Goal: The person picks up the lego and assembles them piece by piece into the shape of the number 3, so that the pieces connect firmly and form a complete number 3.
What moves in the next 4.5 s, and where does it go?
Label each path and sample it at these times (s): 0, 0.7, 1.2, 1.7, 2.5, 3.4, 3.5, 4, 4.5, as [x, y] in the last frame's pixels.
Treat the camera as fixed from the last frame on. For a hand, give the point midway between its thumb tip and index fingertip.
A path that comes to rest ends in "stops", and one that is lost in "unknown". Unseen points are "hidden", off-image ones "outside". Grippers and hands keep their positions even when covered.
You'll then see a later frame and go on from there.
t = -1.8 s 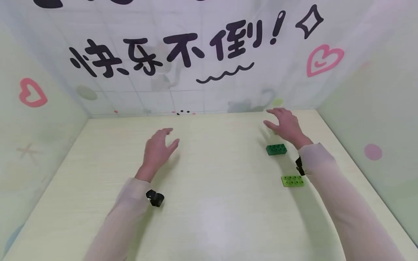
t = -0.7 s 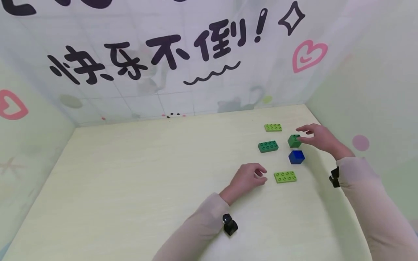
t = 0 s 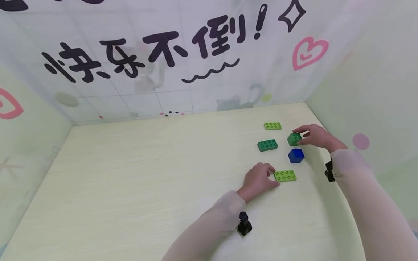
green square lego brick: [295, 139] [295, 139] [298, 136] [297, 146] [294, 167] [294, 170] stops
right hand: [289, 138] [288, 137] [292, 135] [292, 145] [289, 166] [290, 169] stops

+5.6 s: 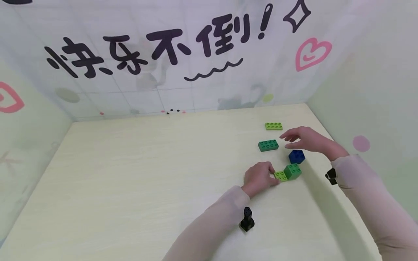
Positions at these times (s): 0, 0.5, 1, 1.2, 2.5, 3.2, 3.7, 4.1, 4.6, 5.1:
dark green long lego brick: [268, 146] [268, 146] [268, 146] [267, 145] [273, 144] [281, 154] [284, 161] [288, 166] [290, 169] [291, 168]
right hand: [277, 143] [270, 140] [266, 145] [265, 145] [273, 144] [281, 154] [283, 161] [287, 165] [289, 167] [290, 168]

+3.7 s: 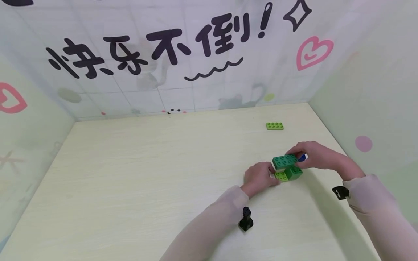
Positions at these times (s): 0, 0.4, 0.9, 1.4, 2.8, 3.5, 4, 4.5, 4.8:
dark green long lego brick: [285, 161] [288, 166] [291, 169] stops
right hand: [284, 161] [287, 165] [290, 167] [291, 168] [291, 161] [293, 152] [291, 155] [293, 154] [297, 151]

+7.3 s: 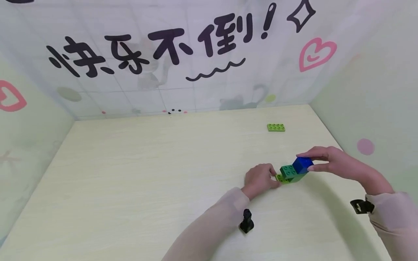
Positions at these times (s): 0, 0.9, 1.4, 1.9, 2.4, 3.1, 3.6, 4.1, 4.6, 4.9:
lime green flat lego plate: [276, 128] [276, 128] [276, 128] [276, 128] [276, 128] [276, 128] [276, 127] [279, 131] [282, 135] [283, 138]
right hand: [294, 164] [298, 161] [300, 146] [287, 142] [280, 133] [276, 128] [276, 130] [279, 132] [283, 136] [284, 137]

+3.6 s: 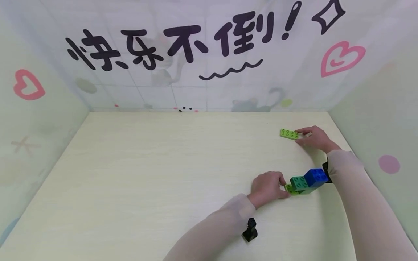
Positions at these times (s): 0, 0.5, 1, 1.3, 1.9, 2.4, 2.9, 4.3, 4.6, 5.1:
lime green flat lego plate: [289, 134] [292, 138] [295, 143] [296, 146] [305, 144] [310, 151] [312, 158] [313, 171] stops
right hand: [289, 136] [292, 139] [296, 143] [298, 145] [306, 144] [313, 150] [315, 158] [317, 170] stops

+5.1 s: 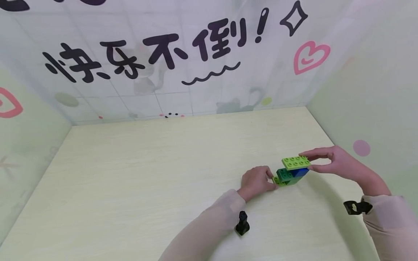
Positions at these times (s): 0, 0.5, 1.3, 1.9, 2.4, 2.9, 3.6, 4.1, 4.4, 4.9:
blue square lego brick: [300, 172] [300, 172] [300, 172] [300, 172] [300, 172] [300, 172] [298, 172] [298, 169] [297, 166] [293, 160]
lime green flat lego plate: [296, 162] [297, 163] [296, 163] [296, 163] [296, 164] [296, 164] [296, 164] [295, 160] [293, 157] [289, 152]
left hand: [268, 183] [269, 183] [269, 183] [269, 182] [268, 179] [277, 178] [276, 177] [277, 175] [276, 173] [275, 169]
right hand: [299, 160] [299, 162] [299, 162] [298, 162] [302, 162] [301, 174] [298, 175] [297, 173] [295, 170] [293, 166]

